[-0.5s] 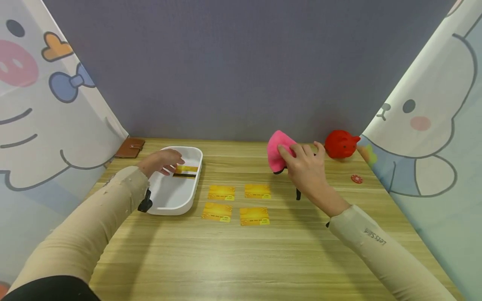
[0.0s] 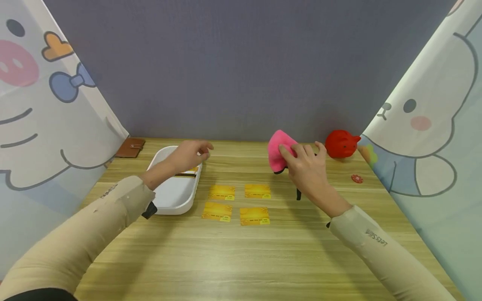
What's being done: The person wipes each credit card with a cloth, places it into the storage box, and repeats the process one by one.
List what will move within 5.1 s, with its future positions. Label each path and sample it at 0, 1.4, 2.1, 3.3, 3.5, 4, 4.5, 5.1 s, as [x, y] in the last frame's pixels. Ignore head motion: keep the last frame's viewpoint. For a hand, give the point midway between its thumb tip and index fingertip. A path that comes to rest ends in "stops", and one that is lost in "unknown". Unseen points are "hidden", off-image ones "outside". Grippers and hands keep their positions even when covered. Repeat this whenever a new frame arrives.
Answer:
pink and black cloth: [280, 150] [278, 152] [281, 148] [261, 152] [260, 153] [278, 151] [263, 148] [254, 155]
yellow credit card: [221, 193] [224, 191] [234, 170] hidden hidden [246, 156] stops
left hand: [208, 153] [221, 191] [231, 165] [250, 151] [249, 153] [235, 148] [239, 152] [243, 157]
right hand: [288, 152] [286, 152] [288, 149] [264, 154] [264, 156] [285, 151] [269, 149] [257, 157]

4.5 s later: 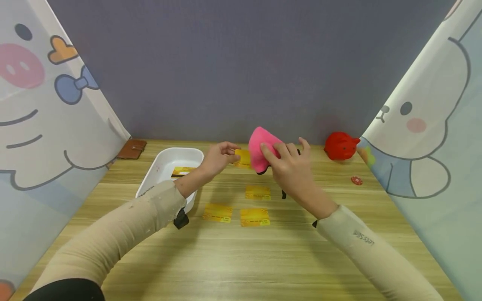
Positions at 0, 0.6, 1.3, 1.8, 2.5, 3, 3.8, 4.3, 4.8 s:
pink and black cloth: [263, 149] [254, 156] [273, 153] [274, 151] [274, 151] [274, 150] [265, 147] [256, 153] [268, 151]
left hand: [240, 153] [244, 158] [233, 149] [230, 150] [233, 153] [231, 147] [236, 149] stops
right hand: [269, 150] [257, 158] [280, 153] [281, 151] [282, 150] [281, 149] [272, 148] [259, 155] [276, 151]

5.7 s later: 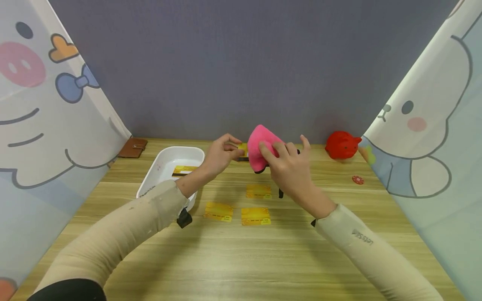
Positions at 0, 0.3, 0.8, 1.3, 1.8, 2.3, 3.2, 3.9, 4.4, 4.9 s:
pink and black cloth: [262, 148] [259, 151] [259, 152] [262, 152] [268, 151] [273, 151] stops
yellow credit card: [243, 152] [244, 153] [244, 154] [245, 155] [243, 153] [226, 143] [183, 162] [188, 167] [187, 168] [186, 170]
left hand: [243, 147] [246, 150] [246, 151] [246, 151] [237, 147] [212, 134] [172, 154] [176, 163] stops
right hand: [268, 148] [263, 152] [262, 153] [267, 153] [275, 151] [281, 150] stops

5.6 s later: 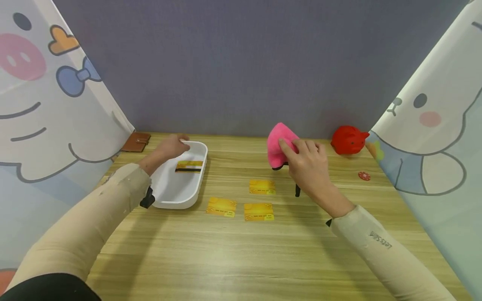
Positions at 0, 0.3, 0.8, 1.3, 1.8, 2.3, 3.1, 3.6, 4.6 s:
pink and black cloth: [280, 145] [282, 145] [284, 146] [283, 146] [282, 146] [286, 143] [275, 142] [277, 144] [267, 147]
yellow credit card: [262, 186] [262, 186] [262, 186] [262, 186] [262, 183] [257, 160] [257, 146] [258, 147] [250, 148]
left hand: [187, 143] [228, 144] [257, 185] [258, 187] [259, 182] [251, 151] [259, 139] [261, 142] [251, 143]
right hand: [287, 144] [289, 143] [291, 144] [289, 144] [288, 145] [294, 142] [279, 142] [282, 143] [267, 146]

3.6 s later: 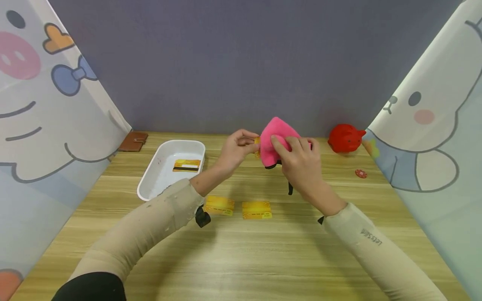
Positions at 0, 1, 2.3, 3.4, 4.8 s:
pink and black cloth: [275, 143] [265, 145] [284, 144] [279, 144] [279, 145]
yellow credit card: [257, 145] [248, 147] [244, 142] [250, 141] [255, 146]
left hand: [259, 141] [250, 141] [237, 139] [240, 135] [246, 141]
right hand: [280, 141] [265, 145] [291, 129] [284, 131] [282, 137]

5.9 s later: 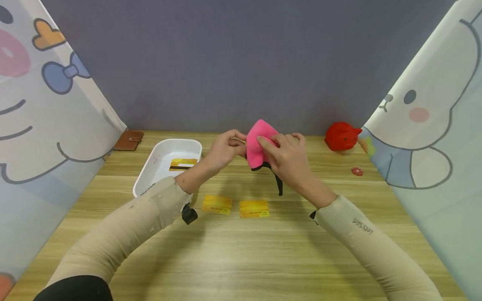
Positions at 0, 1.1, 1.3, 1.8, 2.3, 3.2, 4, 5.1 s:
pink and black cloth: [261, 145] [277, 146] [277, 146] [274, 145] [274, 146] [270, 146] [270, 146] [265, 139]
yellow credit card: [245, 145] [178, 149] [180, 155] [183, 160] stops
yellow credit card: [217, 204] [217, 204] [217, 204] [217, 204] [217, 204] [217, 204] [222, 203] [238, 143]
left hand: [248, 144] [168, 139] [168, 146] [181, 139] [224, 191] [216, 204] [219, 206] [236, 137]
right hand: [261, 144] [281, 142] [281, 143] [279, 142] [279, 142] [275, 143] [275, 143] [268, 140]

